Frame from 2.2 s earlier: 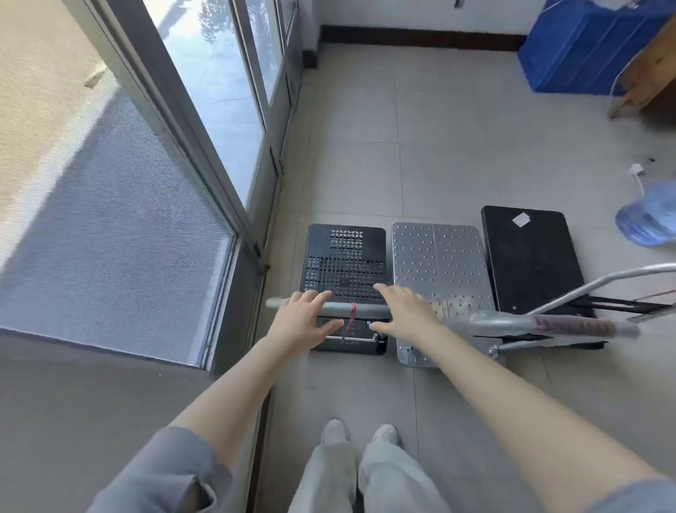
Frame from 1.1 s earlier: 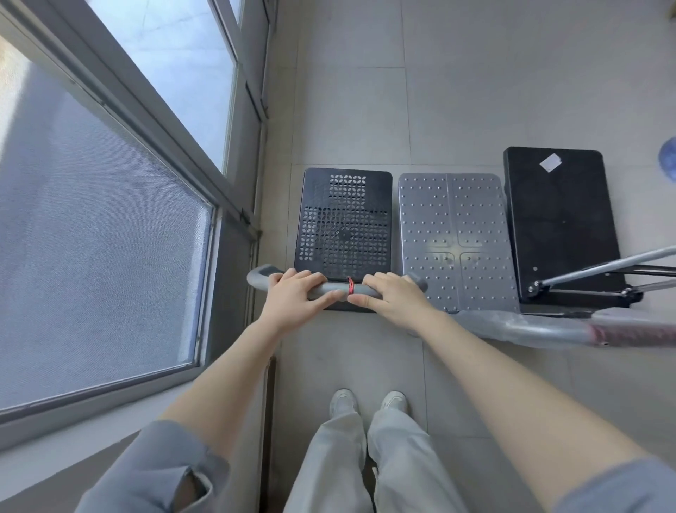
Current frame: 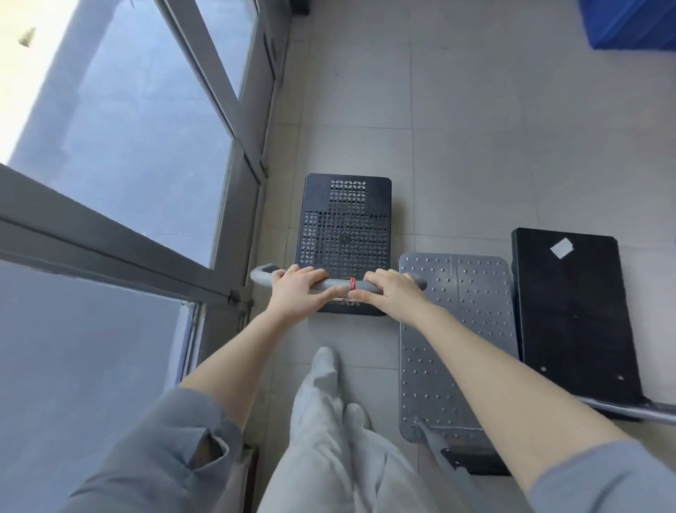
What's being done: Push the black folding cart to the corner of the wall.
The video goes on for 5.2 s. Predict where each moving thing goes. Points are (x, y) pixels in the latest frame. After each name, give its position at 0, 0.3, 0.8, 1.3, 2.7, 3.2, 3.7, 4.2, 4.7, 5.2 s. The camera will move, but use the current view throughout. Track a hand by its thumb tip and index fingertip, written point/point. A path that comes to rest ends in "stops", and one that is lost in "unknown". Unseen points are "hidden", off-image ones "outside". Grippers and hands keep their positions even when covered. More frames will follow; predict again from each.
black perforated folding cart: (344, 240) (339, 179) (338, 94) (343, 23) outside outside outside outside outside outside
left hand: (343, 285)/(326, 287) (341, 205)/(323, 217) (342, 89)/(326, 110) outside/(330, 19) outside outside outside outside outside outside
right hand: (351, 292)/(374, 296) (349, 219)/(368, 221) (348, 104)/(366, 113) (350, 14)/(367, 22) outside outside outside outside outside outside

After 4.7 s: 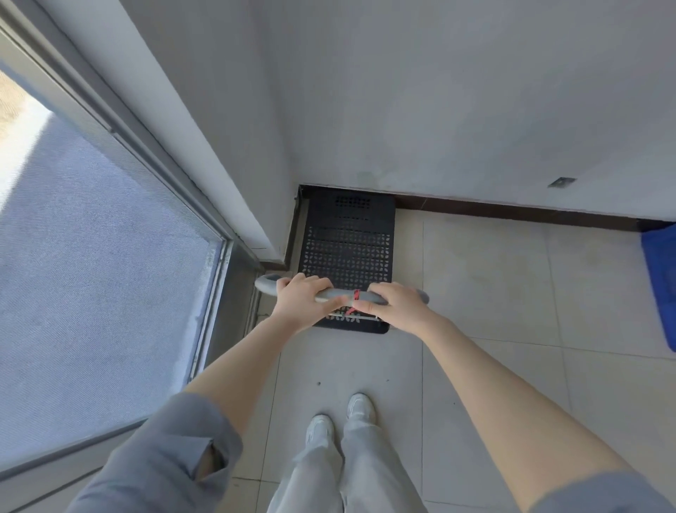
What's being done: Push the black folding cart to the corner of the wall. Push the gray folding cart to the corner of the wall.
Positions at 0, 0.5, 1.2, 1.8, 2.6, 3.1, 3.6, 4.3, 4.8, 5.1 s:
left hand: (347, 293)/(329, 298) (359, 291)/(350, 258) outside unknown
right hand: (355, 297)/(381, 308) (396, 292)/(409, 264) outside unknown

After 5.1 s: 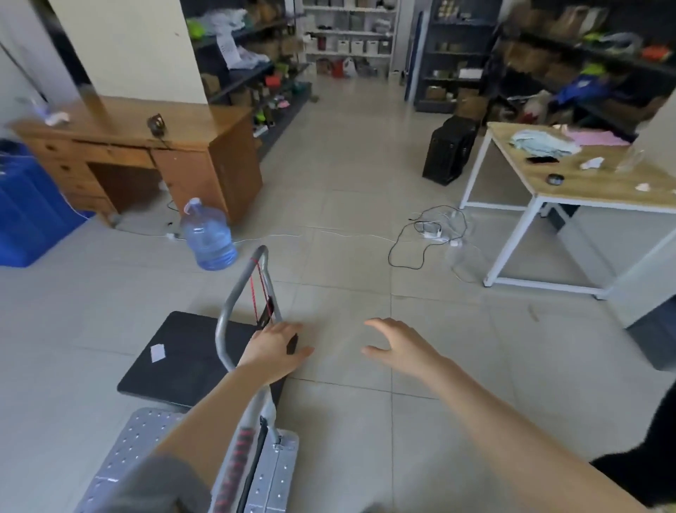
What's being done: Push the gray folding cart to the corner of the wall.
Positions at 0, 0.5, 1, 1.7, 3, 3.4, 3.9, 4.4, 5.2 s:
gray studded folding cart: (195, 471) (195, 471) (195, 471) (191, 482) (156, 484) (115, 476) (71, 466) (10, 462) outside
left hand: (313, 344)/(304, 324) (242, 332)/(218, 329) (223, 393)/(178, 424) (224, 478)/(198, 493) (122, 465)/(128, 497) (55, 449)/(62, 478) outside outside outside
right hand: (365, 347)/(367, 319) (276, 308)/(267, 291) (227, 367)/(203, 359) (236, 456)/(219, 449) (140, 448)/(155, 442) (76, 435)/(96, 429) (4, 423)/(29, 416) outside outside

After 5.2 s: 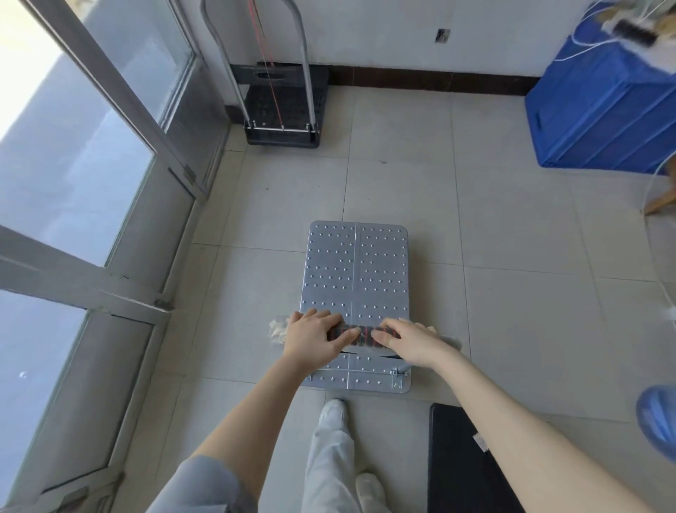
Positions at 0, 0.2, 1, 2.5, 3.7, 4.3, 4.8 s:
gray studded folding cart: (356, 301) (355, 281) (363, 202) (367, 112) (367, 102) (366, 110) (366, 110)
left hand: (356, 328)/(338, 334) (352, 277)/(338, 285) (366, 111)/(355, 132) outside outside outside outside
right hand: (372, 330)/(381, 335) (369, 282)/(376, 291) (377, 124)/(381, 140) outside/(386, 7) outside outside outside

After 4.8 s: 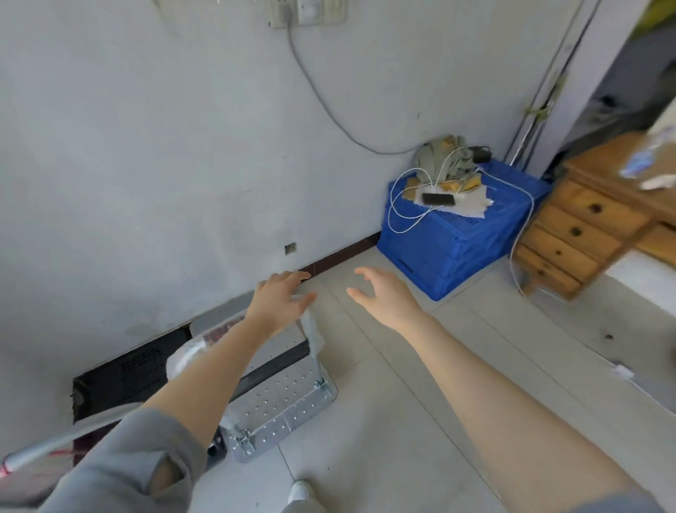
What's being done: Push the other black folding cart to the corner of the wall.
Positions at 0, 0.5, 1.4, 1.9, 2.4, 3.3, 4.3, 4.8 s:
left hand: (315, 290)/(310, 275) outside unknown
right hand: (351, 286)/(358, 268) outside unknown

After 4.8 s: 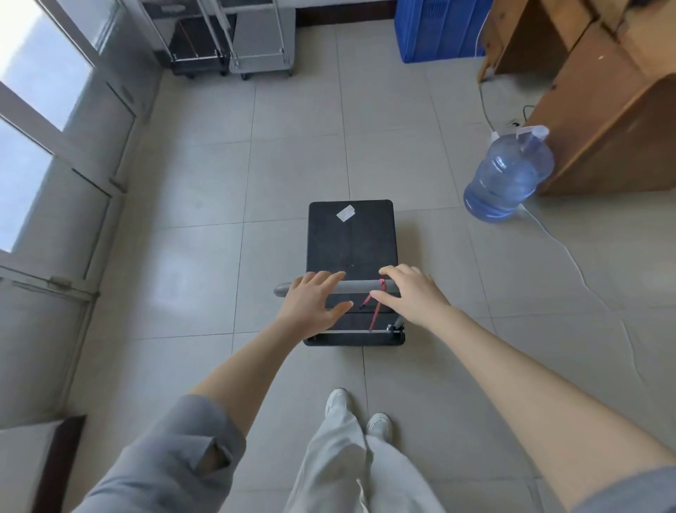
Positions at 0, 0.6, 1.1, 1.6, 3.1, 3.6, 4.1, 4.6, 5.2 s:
black folding cart with white sticker: (353, 270) (343, 241) (334, 203) (342, 136) outside outside outside outside outside
left hand: (350, 298)/(343, 270) (337, 281)/(328, 280) (331, 227)/(318, 239) (336, 154)/(326, 167) outside/(325, 4) outside outside outside outside
right hand: (373, 290)/(379, 272) (365, 279)/(377, 284) (355, 230)/(368, 239) (357, 156)/(369, 165) outside outside outside outside outside

